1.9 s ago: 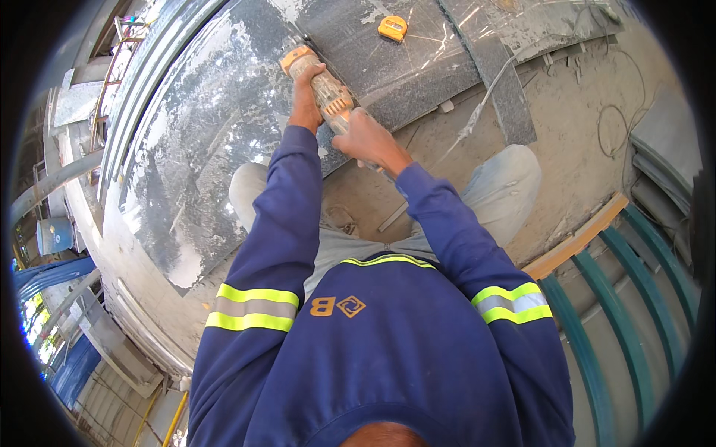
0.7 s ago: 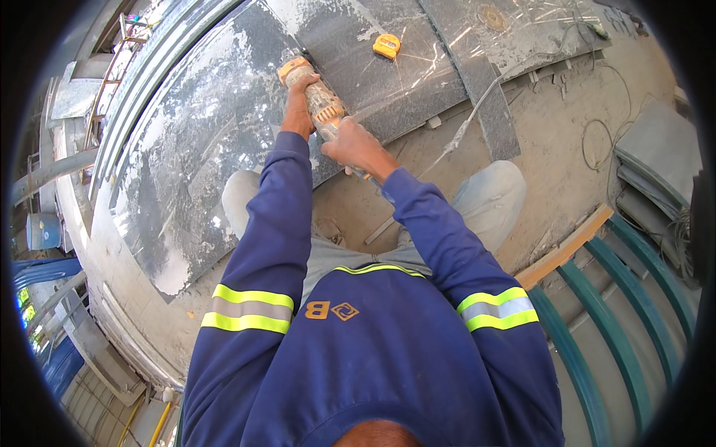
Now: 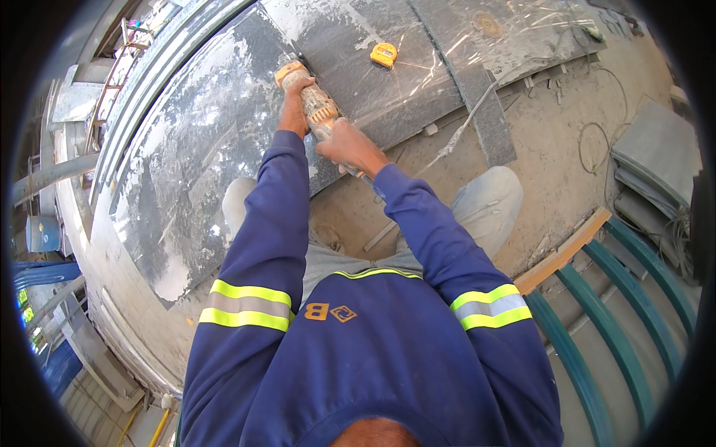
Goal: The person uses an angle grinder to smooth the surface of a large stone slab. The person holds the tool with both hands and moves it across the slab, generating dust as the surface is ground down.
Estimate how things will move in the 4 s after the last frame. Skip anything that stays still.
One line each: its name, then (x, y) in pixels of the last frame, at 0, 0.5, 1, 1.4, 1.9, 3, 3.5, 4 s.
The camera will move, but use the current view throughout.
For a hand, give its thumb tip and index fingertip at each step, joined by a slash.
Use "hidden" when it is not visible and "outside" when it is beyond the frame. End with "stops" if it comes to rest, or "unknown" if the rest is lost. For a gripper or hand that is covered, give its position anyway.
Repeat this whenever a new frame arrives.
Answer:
dusty orange angle grinder: (318, 106) (320, 110) (323, 117) (323, 115) (320, 112) (320, 110) (323, 115) (325, 119)
right hand: (325, 151)/(340, 140) (325, 154)/(342, 142) (329, 161)/(347, 149) (330, 162)/(346, 149) (326, 158)/(344, 145) (326, 155)/(344, 144) (330, 160)/(346, 149) (334, 162)/(349, 155)

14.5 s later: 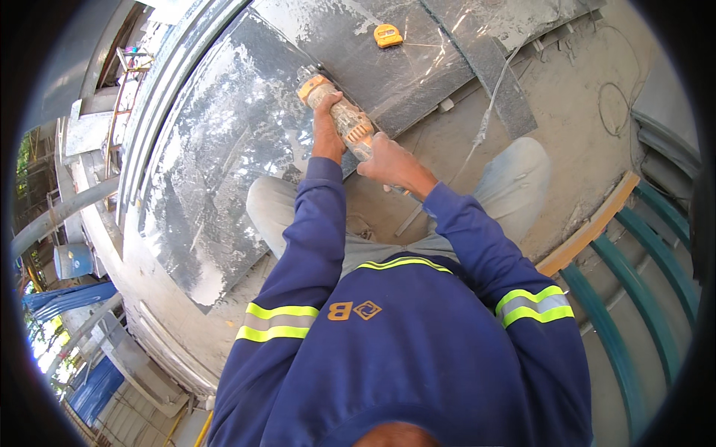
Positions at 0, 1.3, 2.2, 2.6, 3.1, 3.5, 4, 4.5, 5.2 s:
right hand: (365, 168)/(380, 152) (365, 172)/(382, 155) (359, 163)/(374, 147) (362, 172)/(379, 154) (365, 172)/(378, 154) (361, 165)/(374, 150) (362, 166)/(375, 151) (347, 168)/(359, 159) (351, 168)/(366, 153)

